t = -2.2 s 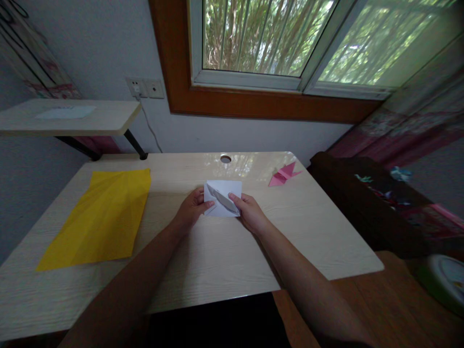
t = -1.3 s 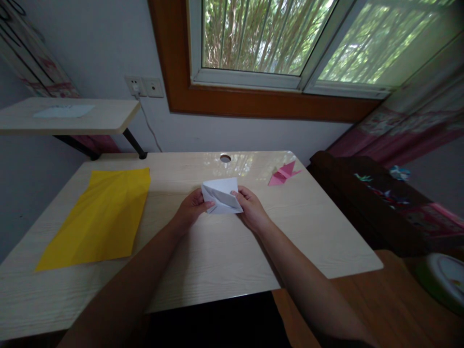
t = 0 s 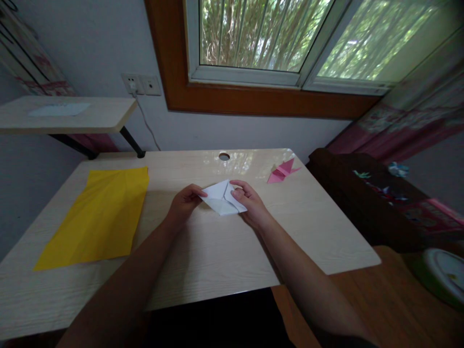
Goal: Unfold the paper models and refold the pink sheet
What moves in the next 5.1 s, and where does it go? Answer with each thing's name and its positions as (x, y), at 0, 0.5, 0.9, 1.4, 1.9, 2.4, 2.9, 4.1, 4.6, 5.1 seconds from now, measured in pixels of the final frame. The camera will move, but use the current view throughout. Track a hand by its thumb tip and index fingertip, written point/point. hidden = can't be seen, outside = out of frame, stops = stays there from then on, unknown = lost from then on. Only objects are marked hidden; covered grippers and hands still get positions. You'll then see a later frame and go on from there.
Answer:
white folded paper model: (223, 198) (223, 202) (216, 192) (213, 193) (209, 202) (207, 207) (211, 203) (222, 189) (220, 191) (217, 184)
left hand: (207, 198)/(205, 197) (211, 201)/(205, 196) (205, 192)/(201, 193) (203, 188)/(197, 189) (196, 189)/(199, 184) (195, 190)/(201, 190) (198, 190)/(199, 181) (212, 204)/(194, 172) (213, 200)/(197, 173) (209, 197)/(195, 174)
right hand: (234, 192)/(231, 184) (235, 189)/(230, 193) (237, 189)/(229, 193) (228, 195)/(227, 197) (223, 203)/(219, 194) (215, 229)/(219, 207) (221, 215)/(223, 209) (240, 185)/(236, 184) (239, 185)/(233, 185) (231, 200)/(233, 189)

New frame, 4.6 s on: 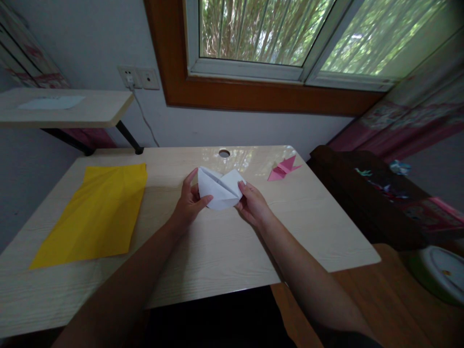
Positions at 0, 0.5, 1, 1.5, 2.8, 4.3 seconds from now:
left hand: (213, 198)/(196, 170) (208, 194)/(194, 171) (210, 199)/(189, 168) (203, 193)/(191, 172) (202, 198)/(201, 198) (210, 206)/(200, 185)
right hand: (239, 183)/(233, 182) (230, 198)/(233, 186) (229, 196)/(240, 185) (224, 203)/(232, 188) (227, 200)/(224, 201) (232, 200)/(233, 197)

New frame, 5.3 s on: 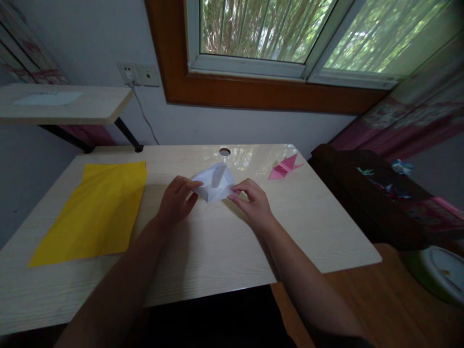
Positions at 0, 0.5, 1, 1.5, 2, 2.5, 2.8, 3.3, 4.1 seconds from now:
left hand: (196, 191)/(202, 185) (191, 188)/(192, 189) (190, 186)/(192, 182) (200, 201)/(210, 197) (206, 200)/(207, 202) (206, 203)/(208, 200) (204, 199)/(206, 200) (199, 197)/(203, 202) (200, 195)/(201, 199)
right hand: (229, 196)/(230, 190) (235, 198)/(230, 198) (231, 201)/(224, 200) (233, 198)/(227, 196) (226, 201)/(224, 199) (226, 202)/(226, 205) (223, 208)/(223, 201) (228, 204)/(221, 196) (244, 185)/(245, 179)

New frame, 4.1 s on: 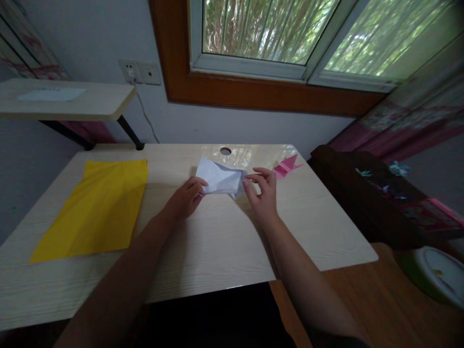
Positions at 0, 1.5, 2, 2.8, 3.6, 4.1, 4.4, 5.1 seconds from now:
white folded paper model: (220, 179) (224, 181) (221, 183) (219, 184) (213, 184) (215, 188) (215, 187) (213, 183)
left hand: (202, 194)/(203, 197) (199, 184)/(199, 184) (193, 176)/(194, 177) (211, 194)/(199, 173) (206, 196)/(197, 173) (203, 188)/(192, 167) (201, 186)/(196, 173) (196, 182)/(190, 173)
right hand: (245, 184)/(246, 178) (243, 184)/(243, 185) (239, 191)/(240, 186) (236, 193)/(233, 188) (227, 197)/(221, 193) (231, 190)/(230, 192) (231, 191)/(230, 189) (230, 194)/(240, 170)

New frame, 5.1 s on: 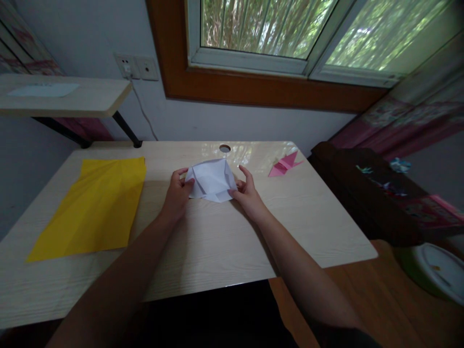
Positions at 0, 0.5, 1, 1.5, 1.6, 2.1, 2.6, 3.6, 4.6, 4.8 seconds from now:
white folded paper model: (212, 181) (213, 181) (213, 194) (205, 199) (206, 202) (205, 205) (203, 204) (212, 184) (207, 197) (210, 197)
left hand: (195, 180)/(189, 170) (206, 187)/(202, 177) (202, 186)/(203, 184) (198, 186)/(201, 182) (202, 190)/(204, 183) (204, 195)/(206, 187) (203, 191)/(205, 185) (203, 191)/(199, 168) (203, 185)/(201, 186) (206, 188)/(205, 189)
right hand: (229, 192)/(239, 167) (226, 190)/(232, 172) (241, 186)/(236, 180) (244, 179)/(242, 166) (236, 184)/(236, 167) (228, 198)/(231, 188) (229, 200)/(232, 199) (231, 191)/(233, 193) (214, 199)/(212, 196) (215, 196)/(216, 197)

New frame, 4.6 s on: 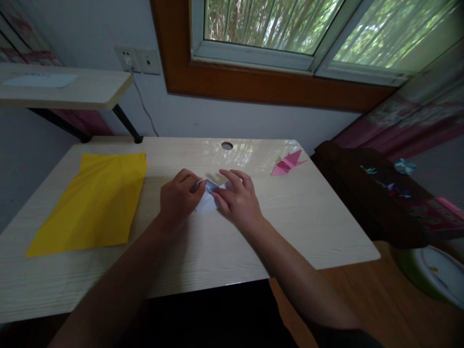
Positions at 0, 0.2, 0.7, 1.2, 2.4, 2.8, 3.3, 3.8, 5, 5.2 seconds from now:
white folded paper model: (208, 194) (211, 195) (220, 190) (223, 184) (219, 190) (212, 180) (223, 180) (216, 175) (224, 181) (223, 180)
left hand: (205, 182)/(202, 183) (208, 185)/(206, 186) (217, 193)/(221, 189) (221, 195)/(231, 186) (209, 182)/(212, 177) (200, 179)/(195, 168) (206, 178)/(191, 161) (205, 184)/(200, 182) (203, 189)/(206, 194) (203, 189)/(206, 194)
right hand: (216, 197)/(213, 194) (216, 194)/(217, 194) (221, 193)/(223, 193) (227, 189)/(227, 194) (231, 181)/(231, 179) (226, 190)/(231, 182) (235, 193)/(231, 195) (232, 195)/(228, 193) (247, 174)/(245, 179) (246, 176)/(247, 178)

